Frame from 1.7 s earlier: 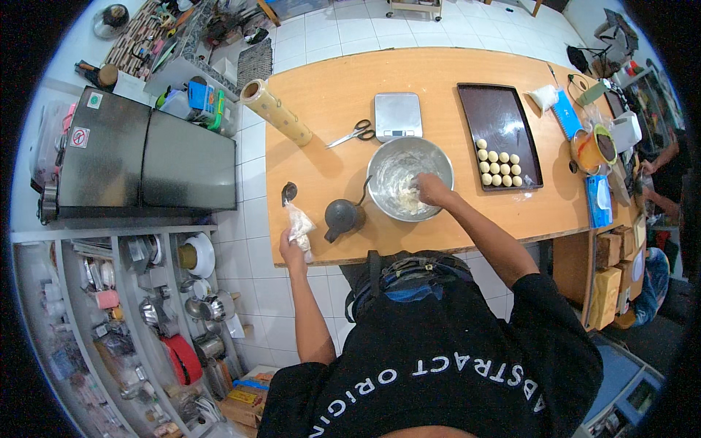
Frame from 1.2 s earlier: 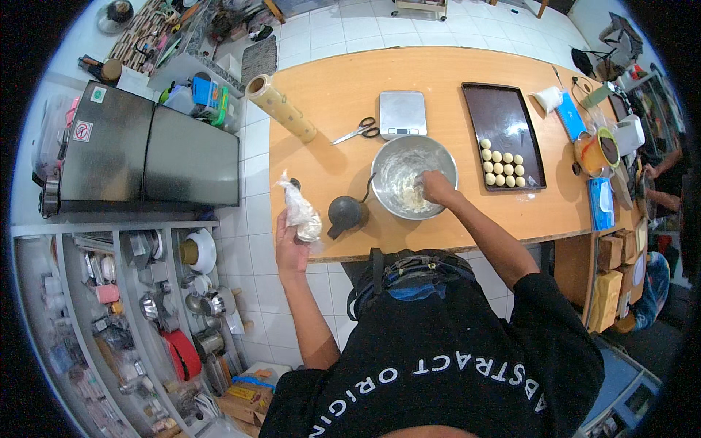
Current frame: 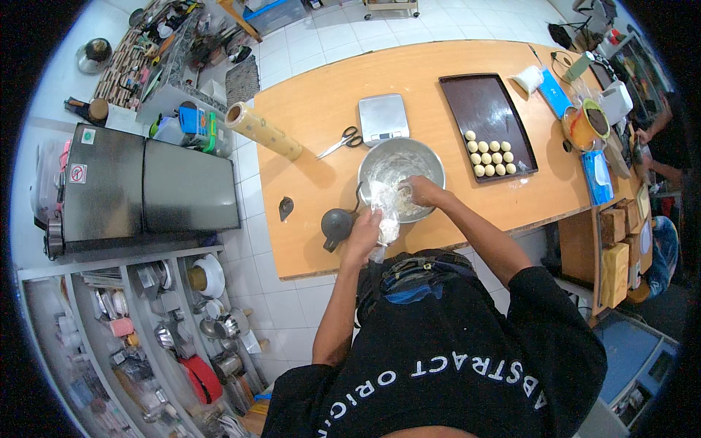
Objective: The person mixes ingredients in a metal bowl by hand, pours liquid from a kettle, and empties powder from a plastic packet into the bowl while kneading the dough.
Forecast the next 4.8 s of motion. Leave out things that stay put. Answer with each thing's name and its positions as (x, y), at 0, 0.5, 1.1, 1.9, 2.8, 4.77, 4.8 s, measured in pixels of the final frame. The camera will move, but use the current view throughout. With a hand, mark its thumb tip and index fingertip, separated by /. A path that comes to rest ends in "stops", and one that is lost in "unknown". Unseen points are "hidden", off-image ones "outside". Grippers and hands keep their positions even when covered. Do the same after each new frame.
clear plastic powder packet: (384, 219) (387, 218) (391, 219) (389, 215) (391, 208) stops
left hand: (380, 210)/(388, 210) (381, 207)/(382, 206) (385, 207)/(385, 205) (383, 205)/(382, 197) (402, 215)/(384, 198) (388, 215)/(379, 207) (388, 216)/(379, 207)

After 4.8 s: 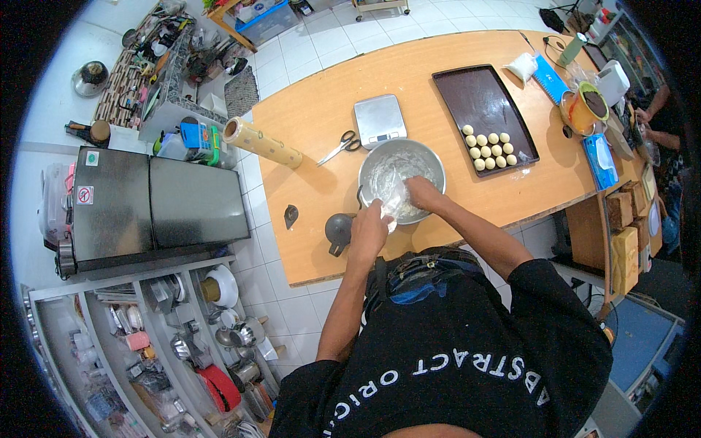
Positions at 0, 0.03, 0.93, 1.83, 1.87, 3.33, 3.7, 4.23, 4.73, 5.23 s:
clear plastic powder packet: (391, 207) (391, 207) (391, 204) (390, 201) (390, 201) (380, 190) (357, 204) (333, 224) (297, 232) (321, 223)
left hand: (389, 216)/(380, 210) (390, 217)/(380, 209) (390, 217)/(380, 201) (384, 211)/(378, 203) (384, 211)/(378, 204) (370, 206)/(365, 201) (352, 224)/(350, 215) (339, 239)/(332, 221) (303, 239)/(297, 233) (320, 241)/(316, 235)
right hand: (414, 193)/(409, 190) (413, 192)/(408, 189) (409, 200)/(407, 191) (404, 206)/(405, 193) (404, 206)/(405, 192) (407, 197)/(403, 194) stops

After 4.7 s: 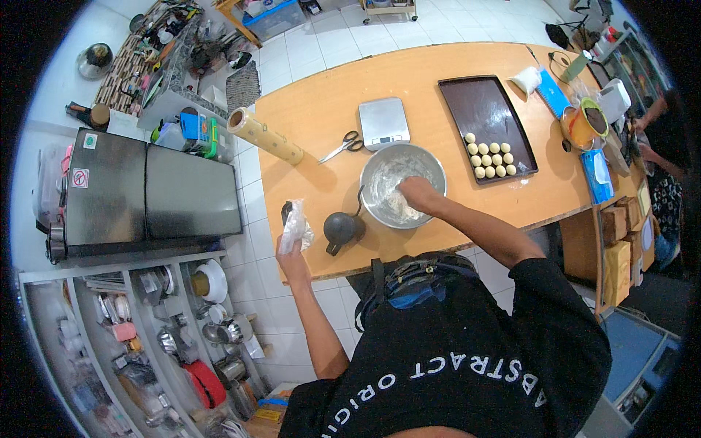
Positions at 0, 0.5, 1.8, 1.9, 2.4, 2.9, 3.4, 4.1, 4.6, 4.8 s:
clear plastic powder packet: (296, 228) (319, 221) (316, 226) stops
left hand: (301, 235)/(295, 229) (316, 239)/(313, 232) (384, 216)/(366, 205) stops
right hand: (409, 195)/(407, 195) (412, 197)/(411, 197) (404, 209)/(404, 208) (404, 215)/(405, 215) (414, 206)/(411, 205) (412, 211)/(413, 210) (412, 204)/(411, 203) (416, 192)/(416, 189) (408, 214)/(408, 213) (415, 206)/(415, 204)

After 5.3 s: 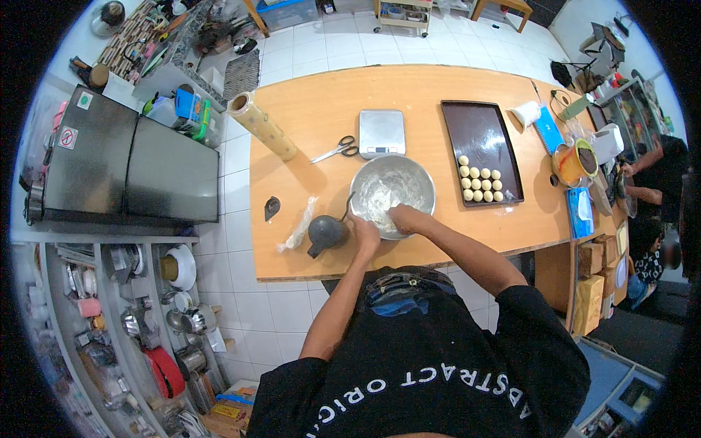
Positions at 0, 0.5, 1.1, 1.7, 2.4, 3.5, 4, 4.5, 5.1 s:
right hand: (401, 223)/(398, 221) (396, 227)/(393, 226) (394, 220)/(392, 219) (392, 223)/(390, 220) (401, 205)/(394, 198) (386, 218)/(384, 216) (392, 200)/(388, 197) (399, 219)/(396, 218) (396, 221)/(393, 220)

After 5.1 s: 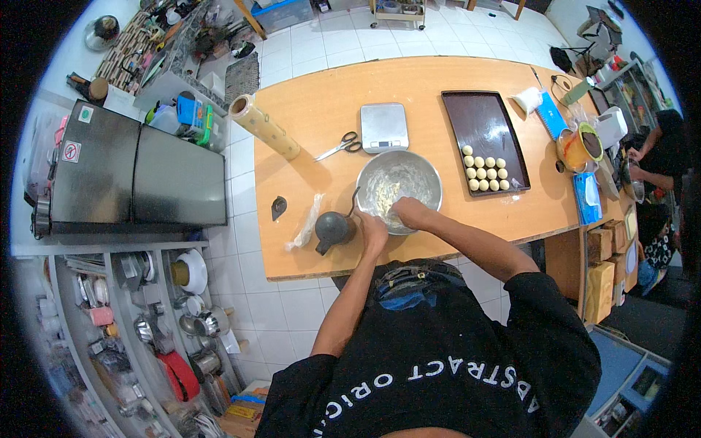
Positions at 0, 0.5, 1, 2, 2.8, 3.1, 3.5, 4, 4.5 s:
right hand: (402, 215)/(399, 214) (389, 208)/(389, 207) (408, 197)/(406, 195) (399, 198)/(397, 195) (392, 196)/(390, 194) (384, 218)/(384, 214) (403, 193)/(401, 191) (404, 215)/(401, 212) (401, 217)/(400, 213)

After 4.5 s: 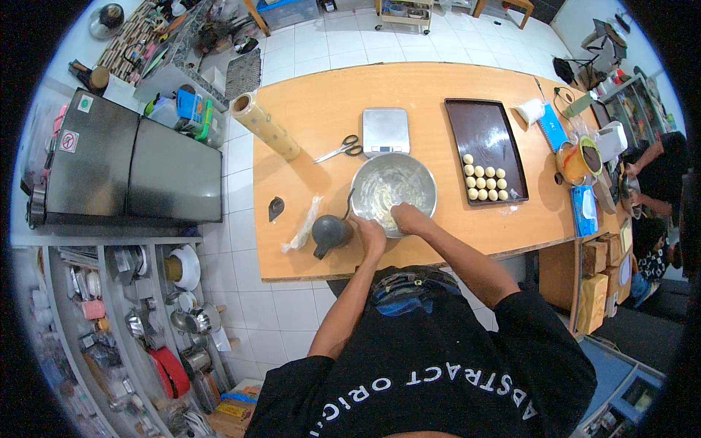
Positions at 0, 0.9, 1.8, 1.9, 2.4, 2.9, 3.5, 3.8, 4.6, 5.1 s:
right hand: (401, 222)/(400, 218) (398, 224)/(398, 222) (398, 211)/(389, 203) (399, 202)/(392, 196) (403, 218)/(403, 216) (389, 223)/(390, 221) (391, 206)/(391, 206) (399, 224)/(398, 223) (401, 223)/(399, 220) (400, 221)/(397, 217)

